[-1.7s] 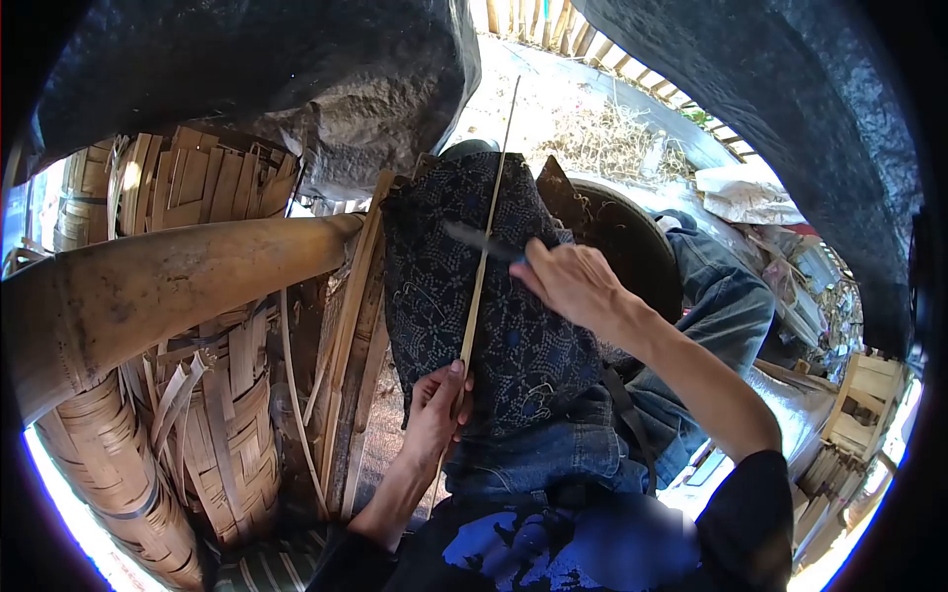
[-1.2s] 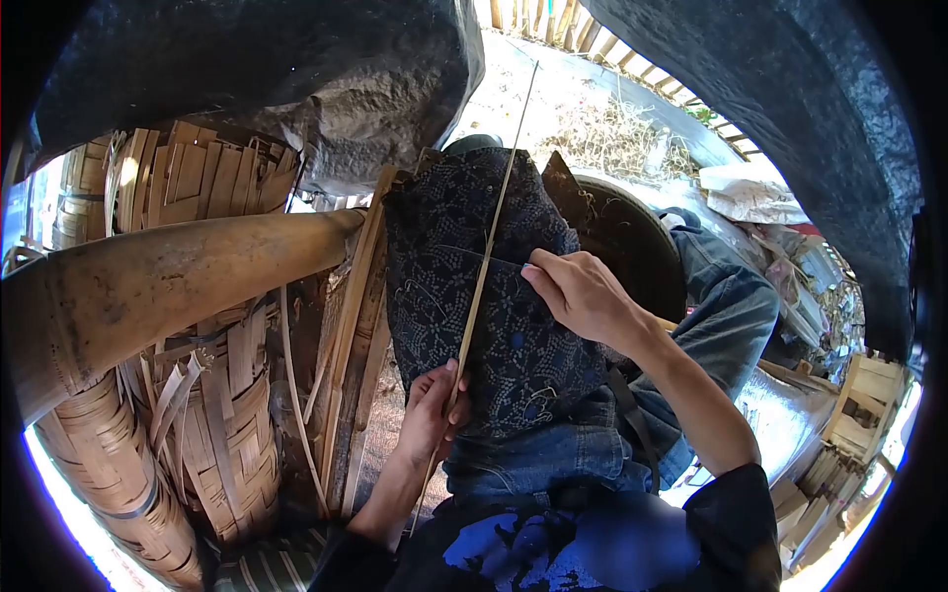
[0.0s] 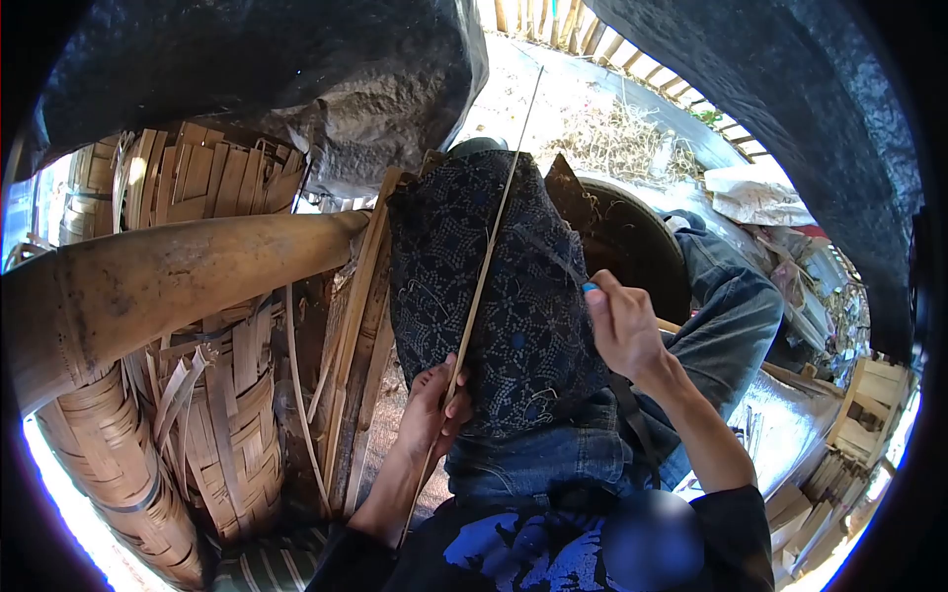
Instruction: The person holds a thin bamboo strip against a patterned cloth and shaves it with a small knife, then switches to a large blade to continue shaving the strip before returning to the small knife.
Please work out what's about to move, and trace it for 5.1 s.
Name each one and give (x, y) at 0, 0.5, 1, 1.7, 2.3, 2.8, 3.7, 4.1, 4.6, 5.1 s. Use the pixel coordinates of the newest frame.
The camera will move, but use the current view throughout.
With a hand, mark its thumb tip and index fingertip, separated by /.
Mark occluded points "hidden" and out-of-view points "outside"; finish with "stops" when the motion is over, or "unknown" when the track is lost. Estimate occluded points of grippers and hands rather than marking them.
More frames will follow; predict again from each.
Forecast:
thin bamboo strip: (481, 278) (481, 279) (480, 279) (485, 273) (496, 277) (504, 276) (511, 273) (507, 271) stops
small blue-handled knife: (570, 272) (529, 274) (522, 276) (522, 258) (551, 285) (553, 261) (507, 280) (552, 234) (544, 257) (543, 271)
left hand: (442, 355)/(457, 380) (442, 355)/(460, 380) (448, 354)/(466, 384) (455, 355)/(470, 385) (480, 359)/(488, 388) (489, 364)/(490, 387) (495, 364)/(491, 383) (489, 361)/(492, 385) (471, 355)/(482, 386) (471, 350)/(482, 381)
right hand: (588, 286)/(600, 293) (546, 287)/(567, 288) (539, 289)/(565, 289) (540, 268)/(570, 281) (565, 304)/(589, 307) (576, 256)/(592, 269) (531, 284)/(557, 279) (580, 251)/(586, 258) (567, 256)/(579, 293) (568, 287)/(579, 284)

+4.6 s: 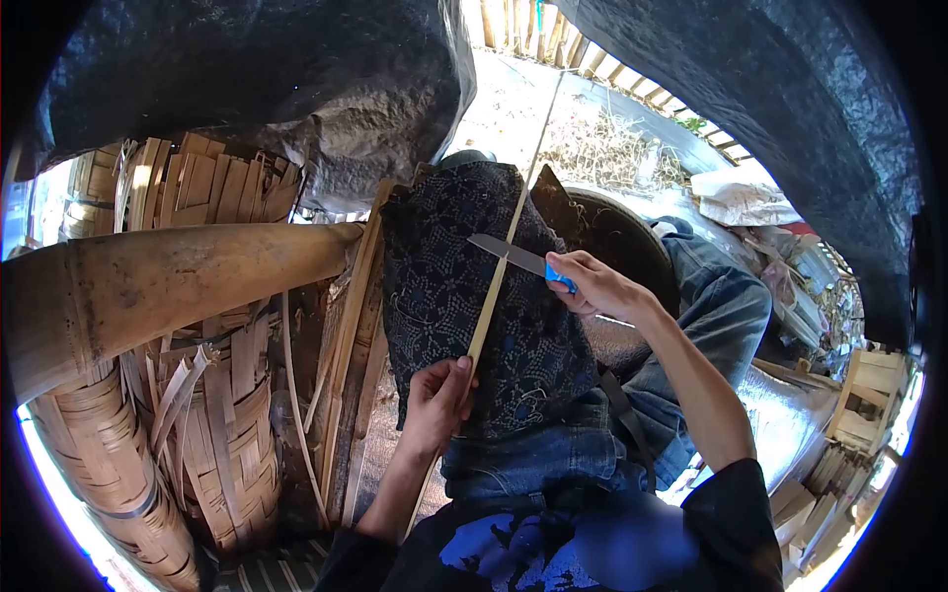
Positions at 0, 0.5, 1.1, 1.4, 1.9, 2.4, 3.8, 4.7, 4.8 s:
right hand: (553, 259)/(566, 295) (554, 289)/(565, 286) (546, 284)/(550, 275) (545, 277)/(555, 277) (550, 265)/(557, 277) (552, 275)/(546, 273) (531, 274)/(563, 285) (535, 282)/(557, 276) (544, 265)/(563, 263)

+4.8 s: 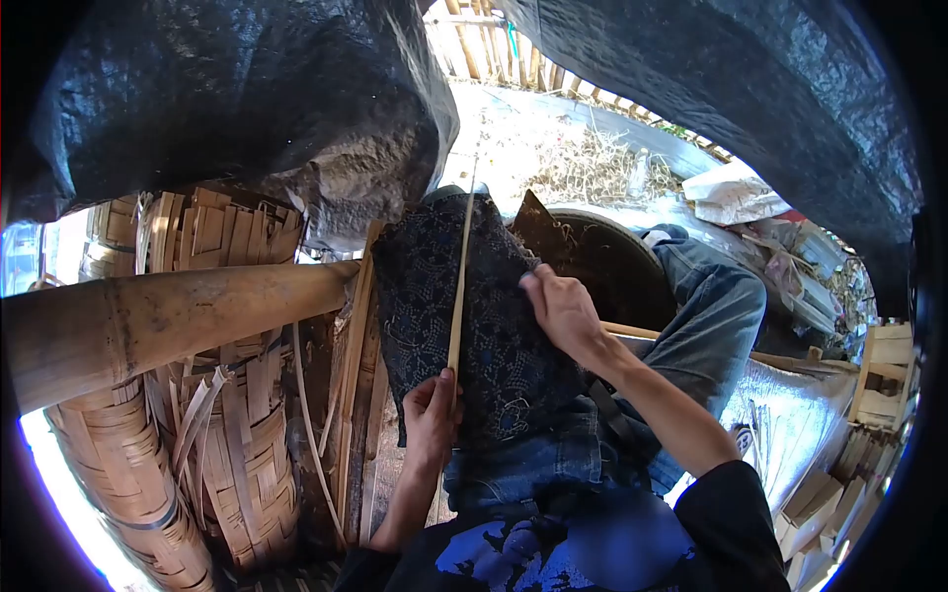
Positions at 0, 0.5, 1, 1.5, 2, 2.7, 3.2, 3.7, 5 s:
thin bamboo strip: (459, 296) (458, 304) (472, 312) (479, 305) (477, 300) (474, 313) (463, 317) (466, 321) (513, 357)
small blue-handled knife: (515, 272) (537, 233) (512, 283) (539, 124) (512, 272) (504, 297) (493, 304) (492, 297) (586, 131)
left hand: (446, 368)/(457, 393) (454, 380)/(466, 399) (470, 389)/(475, 403) (471, 390)/(475, 405) (451, 378)/(465, 402) (462, 381)/(473, 406) (457, 384)/(471, 409) (453, 389)/(468, 415) (474, 455)/(479, 478)
right hand: (518, 284)/(539, 281) (554, 246)/(559, 252) (526, 296)/(536, 285) (549, 149)/(556, 154) (527, 285)/(534, 272) (519, 308)/(542, 303) (502, 314)/(532, 309) (511, 308)/(536, 318) (580, 137)/(597, 156)

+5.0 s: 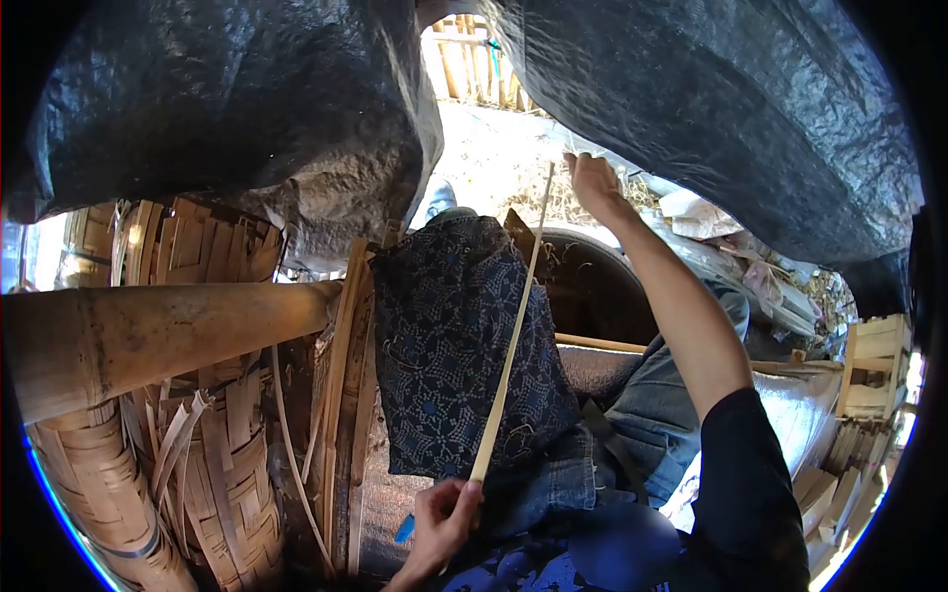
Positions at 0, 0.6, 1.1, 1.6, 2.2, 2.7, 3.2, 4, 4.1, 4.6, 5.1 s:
thin bamboo strip: (505, 377) (459, 369) (455, 366) (454, 363) (452, 380) (448, 411) (453, 383) (459, 384) (457, 384) (456, 384) (451, 394)
small blue-handled knife: (570, 149) (509, 256) (507, 234) (486, 352) (476, 331) (500, 204) (483, 342) (517, 307) (503, 367) (491, 369) (478, 343)
left hand: (471, 479)/(477, 502) (448, 462)/(455, 481) (446, 454)/(454, 474) (444, 442)/(457, 465) (445, 467)/(459, 488) (434, 502)/(445, 525) (443, 475)/(452, 492) (434, 471)/(450, 493) (429, 467)/(446, 490) (437, 461)/(455, 485) (431, 482)/(451, 502)
right hand: (565, 156)/(581, 175) (532, 268)/(541, 263) (518, 236)/(528, 262) (505, 366)/(528, 359) (491, 350)/(519, 350) (511, 214)/(535, 231) (507, 346)/(530, 348) (533, 308)/(547, 311) (526, 366)/(541, 356) (508, 384)/(533, 376) (495, 354)/(525, 349)

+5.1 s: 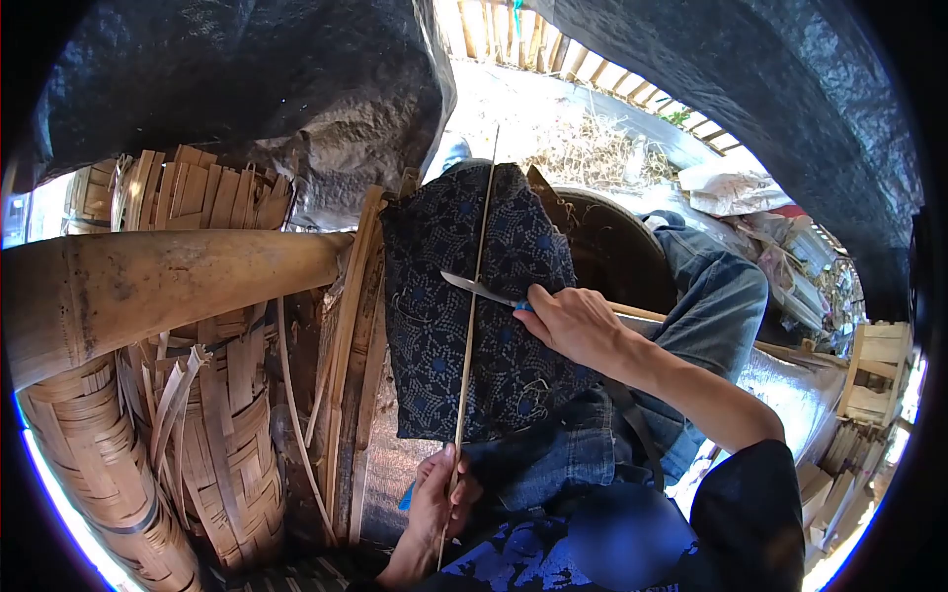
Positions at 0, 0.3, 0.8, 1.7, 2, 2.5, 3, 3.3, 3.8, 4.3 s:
thin bamboo strip: (468, 352) (471, 365) (469, 348) (487, 343) (477, 335) (479, 337) (484, 334) (486, 341) (466, 347) (473, 346)
small blue-handled knife: (499, 297) (510, 201) (492, 230) (581, 183) (575, 198) (519, 326) (510, 319) (535, 254) (603, 124) (516, 329)
left hand: (443, 447)/(463, 469) (442, 467)/(460, 492) (437, 455)/(455, 479) (450, 452)/(465, 478) (461, 435)/(460, 452) (470, 428)/(466, 441) (472, 431)/(466, 441) (472, 434)/(467, 444) (456, 450)/(461, 474) (443, 429)/(463, 453)
right hand: (518, 310)/(549, 307) (528, 218)/(550, 226) (516, 230)/(535, 230) (591, 185)/(598, 193) (586, 204)/(593, 223) (537, 347)/(567, 338) (534, 331)/(566, 330) (547, 276)/(578, 284) (604, 131)/(606, 153) (535, 337)/(562, 326)

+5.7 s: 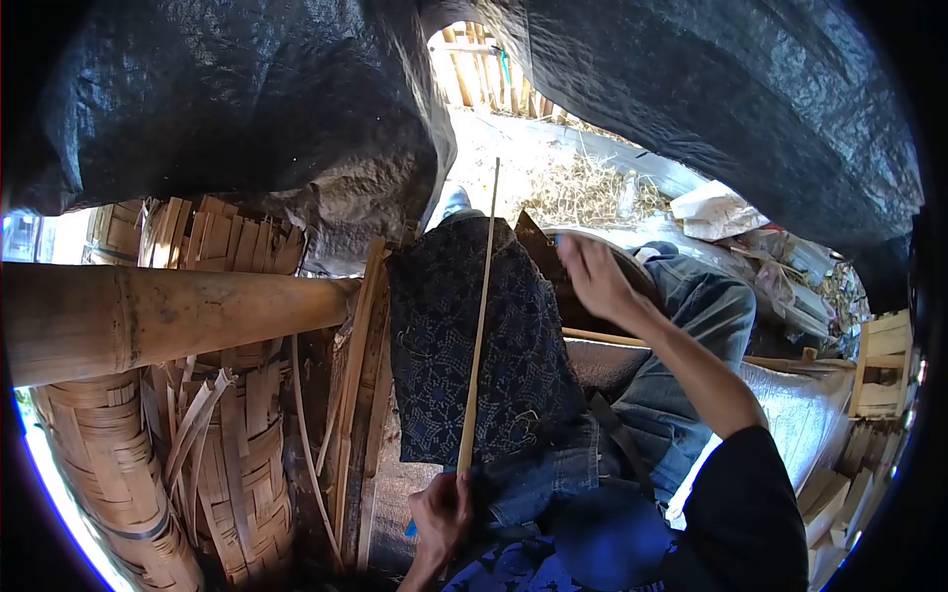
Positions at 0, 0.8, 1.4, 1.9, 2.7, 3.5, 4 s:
thin bamboo strip: (474, 377) (482, 379) (527, 343) (513, 333) (516, 328) (477, 293) (488, 302)
small blue-handled knife: (558, 241) (620, 152) (686, 498) hidden hidden hidden hidden
large dark machete: hidden hidden hidden hidden hidden (674, 340) (613, 344)
left hand: (465, 473)/(463, 483) (464, 482)/(458, 495) (490, 423)/(490, 446) (485, 416)/(491, 447) (482, 406)/(486, 436) (452, 373)/(485, 400) (477, 379)/(490, 393)
right hand: (561, 247)/(568, 264) (637, 166)/(632, 172) (677, 509)/(681, 511) (644, 523)/(657, 517) (647, 502)/(657, 495) (650, 475)/(666, 442) (630, 465)/(656, 433)

